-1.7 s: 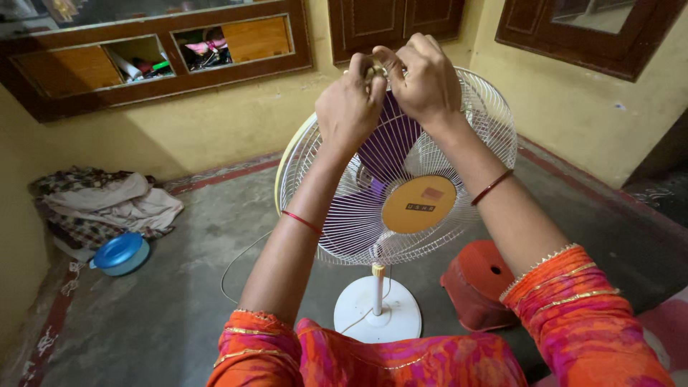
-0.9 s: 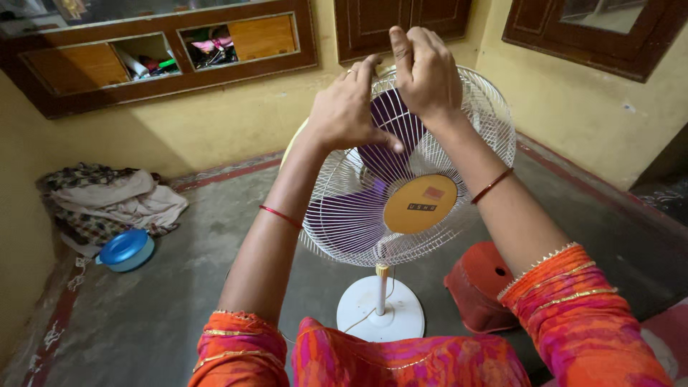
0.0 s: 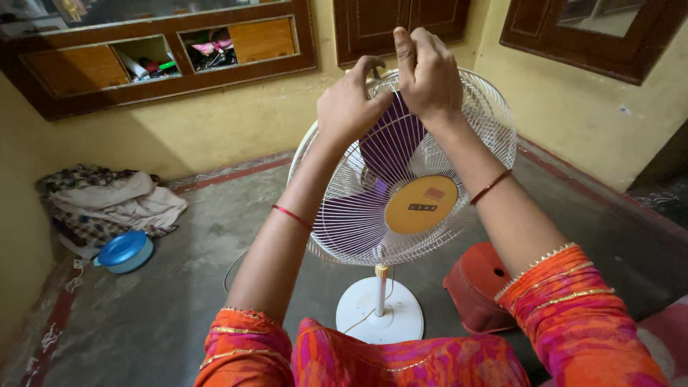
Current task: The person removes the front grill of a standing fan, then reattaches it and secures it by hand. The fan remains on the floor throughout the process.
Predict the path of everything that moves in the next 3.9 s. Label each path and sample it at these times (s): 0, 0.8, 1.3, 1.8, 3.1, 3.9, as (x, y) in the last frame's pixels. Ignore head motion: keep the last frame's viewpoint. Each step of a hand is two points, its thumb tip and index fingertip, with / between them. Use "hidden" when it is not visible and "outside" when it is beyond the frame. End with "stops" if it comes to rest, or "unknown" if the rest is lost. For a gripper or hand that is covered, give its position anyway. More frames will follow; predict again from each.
white wire front fan grill with yellow centre cap: (417, 193) (417, 195) (420, 194) (417, 197) (399, 200) (406, 195)
left hand: (385, 92)/(375, 63) (378, 87)/(380, 61) (374, 94)/(379, 63) (372, 86)/(377, 60) (351, 85)/(376, 54) (365, 79)/(377, 55)
right hand: (400, 34)/(413, 59) (403, 32)/(413, 62) (396, 31)/(407, 56) (414, 23)/(413, 54) (451, 256)/(421, 237) (445, 245)/(422, 229)

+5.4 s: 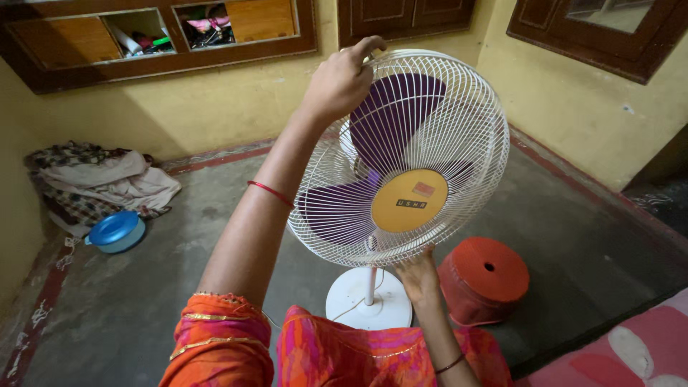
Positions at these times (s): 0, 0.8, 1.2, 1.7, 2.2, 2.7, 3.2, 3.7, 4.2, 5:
left hand: (366, 67)/(381, 43) (397, 123)/(382, 45) (394, 116)/(380, 42) (389, 121)/(380, 36) (393, 122)/(384, 32) (395, 118)/(384, 33) (395, 113)/(380, 32) (394, 113)/(378, 36) stops
right hand: (431, 247)/(412, 238) (434, 246)/(421, 241) (415, 256)/(415, 248) (420, 256)/(417, 250) (421, 254)/(413, 248) (427, 248)/(404, 244) (428, 252)/(404, 241) (430, 255)/(411, 239) (428, 254)/(407, 242) (428, 254)/(422, 248)

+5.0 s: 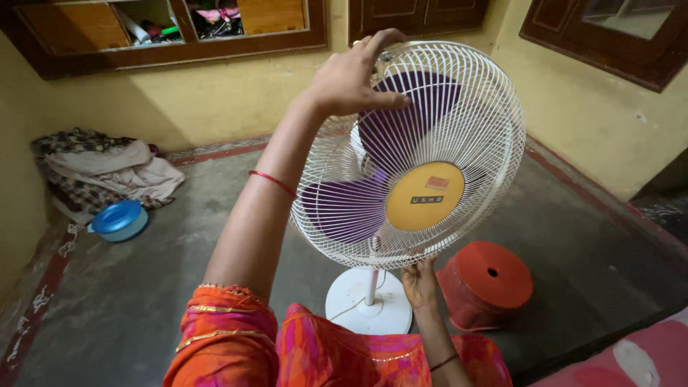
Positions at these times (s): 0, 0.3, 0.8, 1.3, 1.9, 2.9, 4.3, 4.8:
left hand: (406, 105)/(400, 37) (403, 102)/(395, 33) (404, 105)/(395, 39) (406, 101)/(391, 37) (409, 104)/(394, 39) (410, 103)/(394, 38) (418, 109)/(402, 39) (419, 113)/(404, 42)
right hand: (433, 252)/(428, 246) (436, 252)/(432, 250) (430, 252)/(415, 246) (427, 248)/(421, 244) (420, 249)/(418, 243) (436, 248)/(413, 237) (428, 238)/(412, 219) (432, 243)/(416, 225)

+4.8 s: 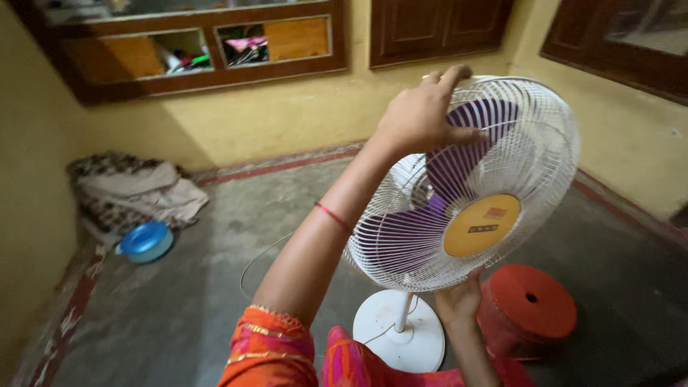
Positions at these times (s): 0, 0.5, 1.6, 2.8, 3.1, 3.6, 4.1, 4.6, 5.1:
white wire front fan grill with yellow centre cap: (477, 215) (475, 207) (472, 249) (457, 194) (459, 183) (469, 188) stops
left hand: (483, 138)/(465, 69) (476, 135)/(464, 68) (473, 234)/(465, 168) (448, 128)/(453, 83) (453, 117)/(456, 73) (490, 97)/(470, 77) (478, 85)/(456, 81) (476, 72)/(464, 78) (464, 75)/(454, 69)
right hand: (480, 267)/(460, 247) (479, 260)/(460, 245) (482, 228)/(449, 223) (489, 231)/(457, 218) (489, 223)/(459, 211) (487, 230)/(460, 220) (482, 232)/(458, 222) (478, 234)/(458, 222) (478, 239)/(462, 225)

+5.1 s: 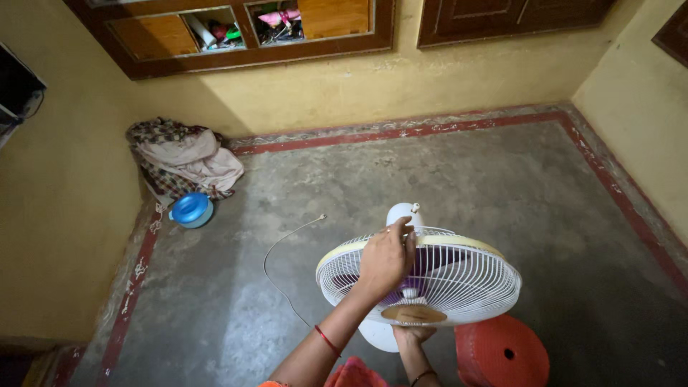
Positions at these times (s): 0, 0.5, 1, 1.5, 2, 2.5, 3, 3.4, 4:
left hand: (411, 234)/(406, 221) (414, 241)/(406, 212) (398, 260)/(410, 223) (390, 259)/(409, 223) (422, 266)/(410, 235) (427, 279)/(407, 235) (425, 280)/(408, 235) (428, 282)/(410, 235) (419, 272)/(399, 231)
right hand: (436, 310)/(427, 292) (437, 314)/(426, 296) (436, 314)/(426, 295) (437, 314)/(427, 293) (437, 304)/(430, 301) (455, 323)/(432, 298) (452, 319)/(432, 296) (449, 307)/(424, 289) (441, 302)/(412, 288)

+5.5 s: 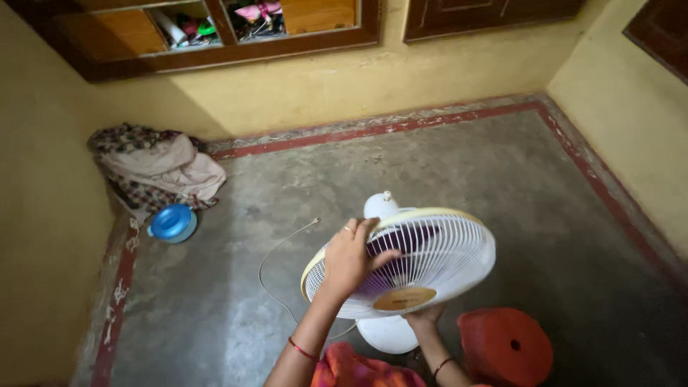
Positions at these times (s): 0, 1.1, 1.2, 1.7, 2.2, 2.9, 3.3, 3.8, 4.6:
white wire front fan grill with yellow centre cap: (404, 283) (400, 304) (399, 306) (401, 303) (408, 303) stops
left hand: (399, 254)/(375, 220) (385, 259)/(385, 247) (382, 261)/(383, 250) (385, 266)/(388, 251) (403, 287)/(394, 254) (408, 301)/(393, 258) (407, 301)/(394, 264) (401, 275)/(404, 261) (387, 275)/(405, 243)
right hand: (449, 286)/(427, 270) (440, 309)/(423, 287) (438, 308)/(422, 287) (436, 309)/(419, 288) (440, 301)/(421, 281) (446, 302)/(429, 283) (438, 299)/(423, 287) (422, 297)/(418, 279) (445, 309)/(433, 285)

